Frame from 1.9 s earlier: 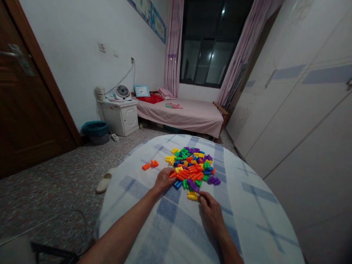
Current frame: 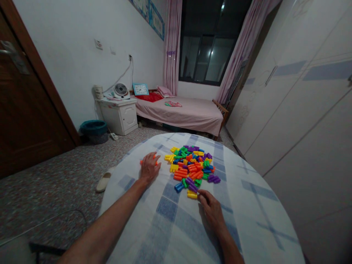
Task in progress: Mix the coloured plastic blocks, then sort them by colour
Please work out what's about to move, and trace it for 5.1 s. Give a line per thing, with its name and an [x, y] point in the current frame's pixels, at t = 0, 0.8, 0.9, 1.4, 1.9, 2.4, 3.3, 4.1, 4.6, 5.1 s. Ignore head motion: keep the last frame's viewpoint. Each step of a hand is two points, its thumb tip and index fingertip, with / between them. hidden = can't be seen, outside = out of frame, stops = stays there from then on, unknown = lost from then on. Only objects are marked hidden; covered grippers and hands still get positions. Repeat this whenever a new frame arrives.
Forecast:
bunch of orange blocks: [180, 175] [181, 174] [184, 176] [195, 195] [183, 175] [183, 179] [156, 165] [183, 197] [151, 160] [150, 158]
purple block: hidden hidden hidden [186, 169] [186, 169] [186, 171] [162, 155] [198, 191] [210, 192] [206, 193]
left hand: [161, 164]/[161, 157] [180, 179]/[182, 168] [183, 182]/[184, 170] [193, 197]/[196, 186] [182, 166]/[182, 162] [182, 170]/[180, 166] [157, 154]/[154, 157] [190, 185]/[186, 186] [150, 153]/[148, 155] [145, 153]/[146, 153]
right hand: [201, 195]/[197, 192] [201, 194]/[197, 192] [202, 193]/[198, 190] [200, 193]/[198, 189] [205, 193]/[201, 190] [203, 194]/[199, 191] [203, 194]/[199, 191] [197, 194]/[195, 187] [208, 189]/[206, 190] [203, 192]/[201, 190]

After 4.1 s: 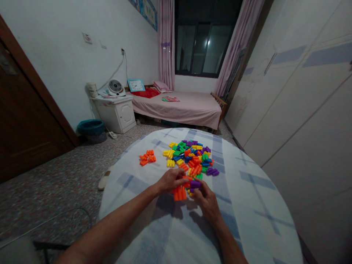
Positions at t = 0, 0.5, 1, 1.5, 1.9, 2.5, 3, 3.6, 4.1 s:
bunch of orange blocks: [180, 191] [148, 156] [148, 155] [145, 158] stops
purple block: [195, 185] [208, 185] [204, 186] [203, 185] [205, 185] [204, 185] [204, 186] stops
bunch of orange blocks: [184, 167] [184, 167] [184, 167] [184, 167] [186, 169] [194, 168] [196, 174] [194, 185] hidden
orange block: hidden [194, 171] [194, 171] [194, 171] [194, 171] [198, 169] [203, 173] [228, 185] [204, 186]
left hand: [187, 180]/[184, 180] [147, 150]/[145, 152] [143, 150]/[144, 150] [158, 154]/[159, 149] [187, 169]/[188, 167] [197, 171]/[195, 165] [199, 177]/[201, 172] [198, 187]/[200, 181] unknown
right hand: [195, 188]/[193, 181] [206, 182]/[204, 183] [201, 185]/[200, 183] [202, 185]/[202, 181] [203, 186]/[202, 180] [203, 186]/[202, 180] [206, 183]/[204, 179] [226, 180]/[223, 177] [205, 185]/[203, 177]

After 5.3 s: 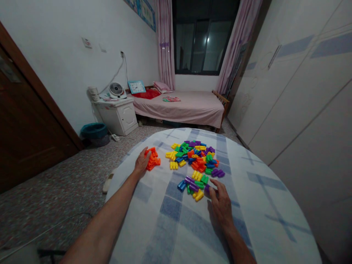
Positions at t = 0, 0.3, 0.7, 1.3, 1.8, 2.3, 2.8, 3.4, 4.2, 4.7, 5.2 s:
bunch of orange blocks: [191, 154] [191, 154] [191, 154] [191, 156] [193, 157] [180, 148] [191, 154] [194, 160] [195, 160] [203, 163] [199, 157]
blue block: hidden hidden hidden hidden hidden hidden hidden hidden hidden [211, 164] [234, 167]
left hand: [149, 152]/[148, 148] [145, 151]/[143, 147] [184, 156]/[189, 151] [189, 158]/[193, 154] [194, 158]/[194, 155] [185, 147]/[185, 147] [192, 158]/[194, 156] [196, 163]/[196, 155] [199, 159]/[201, 157] [203, 165]/[207, 160] [200, 159]/[200, 153]
right hand: [212, 188]/[210, 180] [215, 187]/[212, 180] [214, 187]/[212, 180] [217, 181]/[215, 177] [226, 170]/[225, 166] [225, 168]/[223, 166] [224, 168]/[221, 166] [224, 168]/[220, 166] [215, 165]/[216, 161] [210, 165]/[209, 162] [234, 166]/[231, 168]

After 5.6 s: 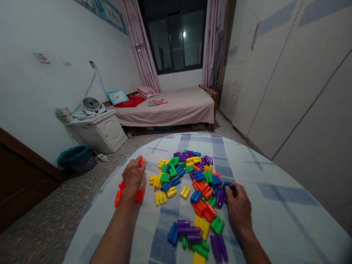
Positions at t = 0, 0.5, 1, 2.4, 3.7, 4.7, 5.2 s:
bunch of orange blocks: [142, 162] [145, 172] [139, 176] stops
blue block: [229, 186] [228, 185] [228, 185] [227, 185] [226, 185] [221, 189] [214, 192]
bunch of orange blocks: [203, 188] [203, 188] [203, 188] [203, 188] [211, 185] [208, 184] [201, 185]
left hand: [145, 163]/[143, 157] [148, 169]/[147, 167] [117, 191]/[116, 185] [180, 179]/[178, 174] [212, 192]/[208, 181] [215, 190]/[211, 177] [205, 181]/[201, 180]
right hand: [228, 186]/[226, 182] [227, 186]/[225, 182] [226, 186]/[224, 183] [225, 186]/[223, 183] [225, 186]/[222, 182] [216, 190]/[212, 182] [209, 192]/[205, 185]

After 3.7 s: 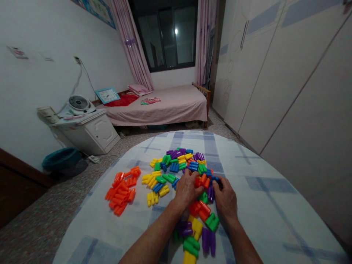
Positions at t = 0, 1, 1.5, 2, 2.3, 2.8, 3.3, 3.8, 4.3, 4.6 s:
blue block: [217, 180] [211, 184] [205, 188] [213, 183] [218, 181] [218, 181] [218, 182] [217, 182] [217, 182] [227, 181]
bunch of orange blocks: [202, 181] [199, 180] [192, 181] [166, 165] [131, 171] [131, 175] [129, 181] stops
bunch of orange blocks: hidden hidden hidden hidden hidden [190, 159] [190, 159] [190, 166] [193, 165] [197, 160]
left hand: [203, 188]/[200, 177] [206, 186]/[202, 173] [196, 177]/[193, 176] [174, 165]/[171, 162] [135, 165]/[130, 164] [135, 168]/[131, 165] [187, 163]/[193, 160] [191, 168]/[193, 164] [193, 167]/[193, 162] [199, 164]/[200, 160]
right hand: [215, 181]/[213, 178] [206, 185]/[203, 178] [200, 188]/[197, 182] [208, 181]/[205, 177] [213, 179]/[212, 175] [213, 180]/[211, 176] [213, 180]/[210, 176] [212, 180]/[210, 177] [212, 180]/[210, 177] [222, 179]/[220, 175]

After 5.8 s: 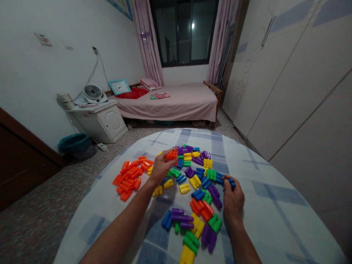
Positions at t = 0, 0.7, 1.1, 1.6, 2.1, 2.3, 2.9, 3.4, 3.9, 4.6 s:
bunch of orange blocks: [171, 155] [144, 162] [143, 159] [139, 161] stops
bunch of yellow blocks: [156, 171] [156, 171] [156, 171] [159, 172] [161, 170] [161, 170] [160, 171] [153, 151] [155, 193] [118, 217]
left hand: [176, 158]/[177, 150] [144, 165]/[146, 158] [148, 163]/[150, 166] [153, 172]/[159, 167] [162, 181]/[165, 165] [162, 181]/[165, 164] [162, 175]/[162, 168] [156, 153]/[155, 148] [157, 197]/[160, 187] [124, 215]/[122, 206]

